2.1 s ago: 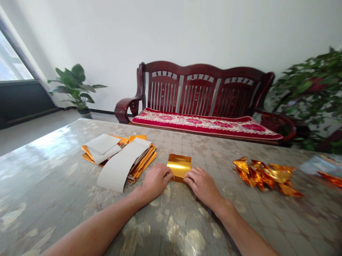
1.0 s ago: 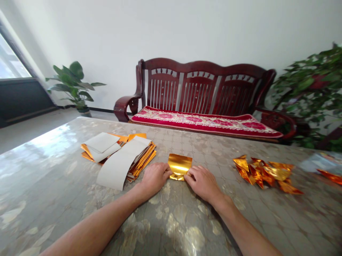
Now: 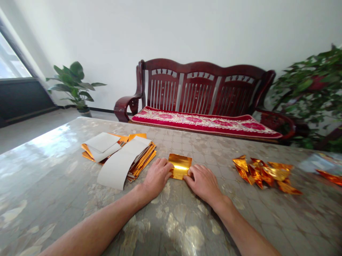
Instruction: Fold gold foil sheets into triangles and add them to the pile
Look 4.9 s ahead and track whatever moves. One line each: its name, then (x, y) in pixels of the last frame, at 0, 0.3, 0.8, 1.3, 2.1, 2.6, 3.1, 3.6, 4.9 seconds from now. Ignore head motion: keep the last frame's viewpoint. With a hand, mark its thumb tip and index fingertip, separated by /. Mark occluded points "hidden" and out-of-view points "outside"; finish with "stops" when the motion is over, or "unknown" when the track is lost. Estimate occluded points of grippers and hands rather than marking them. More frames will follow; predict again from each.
left hand: (171, 171)/(172, 172) (175, 181)/(177, 179) (176, 178)/(175, 179) (174, 175)/(174, 175) (170, 172)/(167, 178) (170, 172)/(165, 176) (170, 172)/(162, 175) (169, 173)/(163, 170) (165, 182)/(168, 177)
right hand: (186, 175)/(191, 178) (186, 175)/(189, 175) (189, 175)/(186, 175) (187, 175)/(189, 178) (187, 174)/(189, 179) (186, 173)/(189, 178) (186, 174)/(188, 176) (186, 174)/(188, 175) (194, 181)/(191, 187)

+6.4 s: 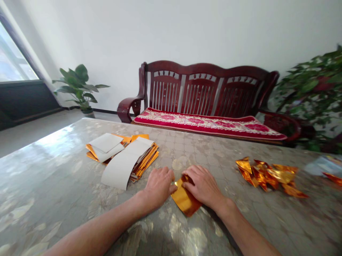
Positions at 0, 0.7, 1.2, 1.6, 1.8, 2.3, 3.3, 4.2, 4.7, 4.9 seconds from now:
gold foil sheet with white backing: (185, 196) (186, 198) (178, 170) (178, 172) stops
left hand: (175, 186)/(172, 180) (175, 186)/(173, 185) (174, 175)/(171, 179) (174, 182)/(171, 185) (173, 179)/(171, 183) (172, 176)/(166, 178) (172, 177)/(164, 177) (169, 175)/(166, 178) stops
right hand: (185, 183)/(184, 178) (188, 181)/(190, 184) (190, 175)/(187, 176) (187, 182)/(185, 183) (186, 182)/(185, 184) (188, 176)/(188, 180) (188, 178)/(187, 180) (190, 179)/(189, 182) (190, 179)/(189, 181) (190, 179)/(187, 178)

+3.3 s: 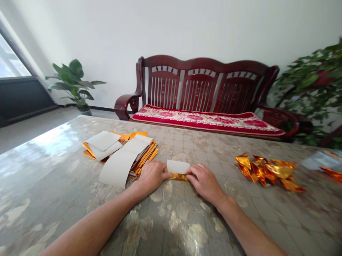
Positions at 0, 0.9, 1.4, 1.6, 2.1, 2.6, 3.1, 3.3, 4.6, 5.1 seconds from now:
gold foil sheet with white backing: (178, 170) (178, 170) (178, 170) (178, 170) (179, 170) (178, 169) (179, 170) (181, 172) (182, 177) (183, 176)
left hand: (172, 174)/(164, 175) (168, 172)/(166, 175) (169, 172)/(164, 175) (168, 172)/(164, 175) (176, 182)/(178, 182) (172, 188)/(177, 181) (166, 189)/(172, 178) (166, 187)/(171, 178) (173, 182)/(181, 186) (177, 184)/(179, 182)
right hand: (188, 175)/(186, 177) (190, 176)/(188, 178) (190, 176)/(188, 177) (189, 175)/(187, 175) (190, 175)/(187, 172) (187, 182)/(178, 172) (195, 185)/(189, 175) (192, 190)/(186, 182) (185, 178)/(180, 173) (189, 180)/(183, 174)

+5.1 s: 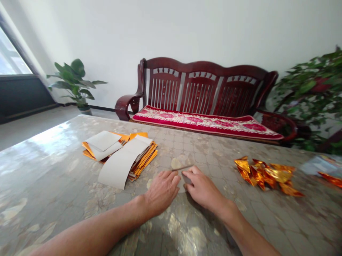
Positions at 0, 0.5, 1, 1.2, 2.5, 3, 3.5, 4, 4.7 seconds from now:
gold foil sheet with white backing: (183, 178) (183, 177) (184, 174) (183, 172) (182, 172) (182, 171) (182, 171) (184, 171) (185, 172)
left hand: (176, 186)/(179, 184) (181, 194)/(178, 182) (177, 177)/(173, 181) (177, 174)/(173, 179) (171, 171)/(169, 175) (172, 169)/(168, 174) (172, 169)/(168, 170) (179, 179)/(178, 179) (183, 188)/(185, 180)
right hand: (189, 182)/(183, 177) (193, 179)/(188, 180) (201, 184)/(190, 177) (193, 172)/(191, 172) (193, 170)/(193, 174) (193, 170)/(193, 174) (193, 170)/(193, 174) (194, 169)/(193, 172) (193, 168)/(195, 167)

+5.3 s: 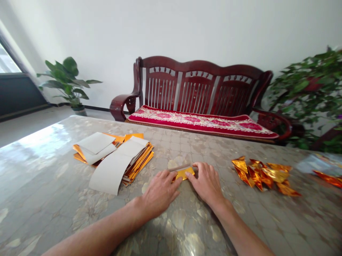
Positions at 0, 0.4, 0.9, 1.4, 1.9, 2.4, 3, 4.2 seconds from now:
gold foil sheet with white backing: (182, 172) (182, 172) (180, 172) (182, 172) (182, 172) (177, 171) (177, 171) (177, 168)
left hand: (178, 191)/(182, 180) (180, 192)/(184, 179) (178, 192)/(179, 182) (181, 188)/(179, 182) (180, 191)/(179, 179) (167, 184)/(170, 182) (166, 180)/(171, 183) (172, 176)/(169, 180)
right hand: (189, 172)/(194, 166) (186, 173)/(193, 165) (190, 169)/(195, 163) (191, 169)/(195, 163) (191, 168)/(194, 161) (196, 166)/(198, 160) (176, 179)/(177, 181) (176, 177)/(176, 177)

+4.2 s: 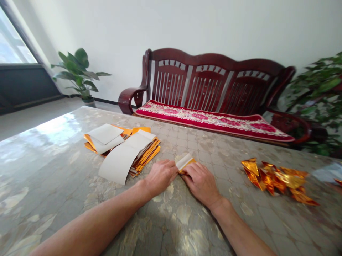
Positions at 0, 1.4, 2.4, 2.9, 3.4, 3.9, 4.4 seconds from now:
left hand: (178, 171)/(174, 175) (173, 170)/(177, 172) (176, 169)/(176, 173) (169, 171)/(176, 173) stops

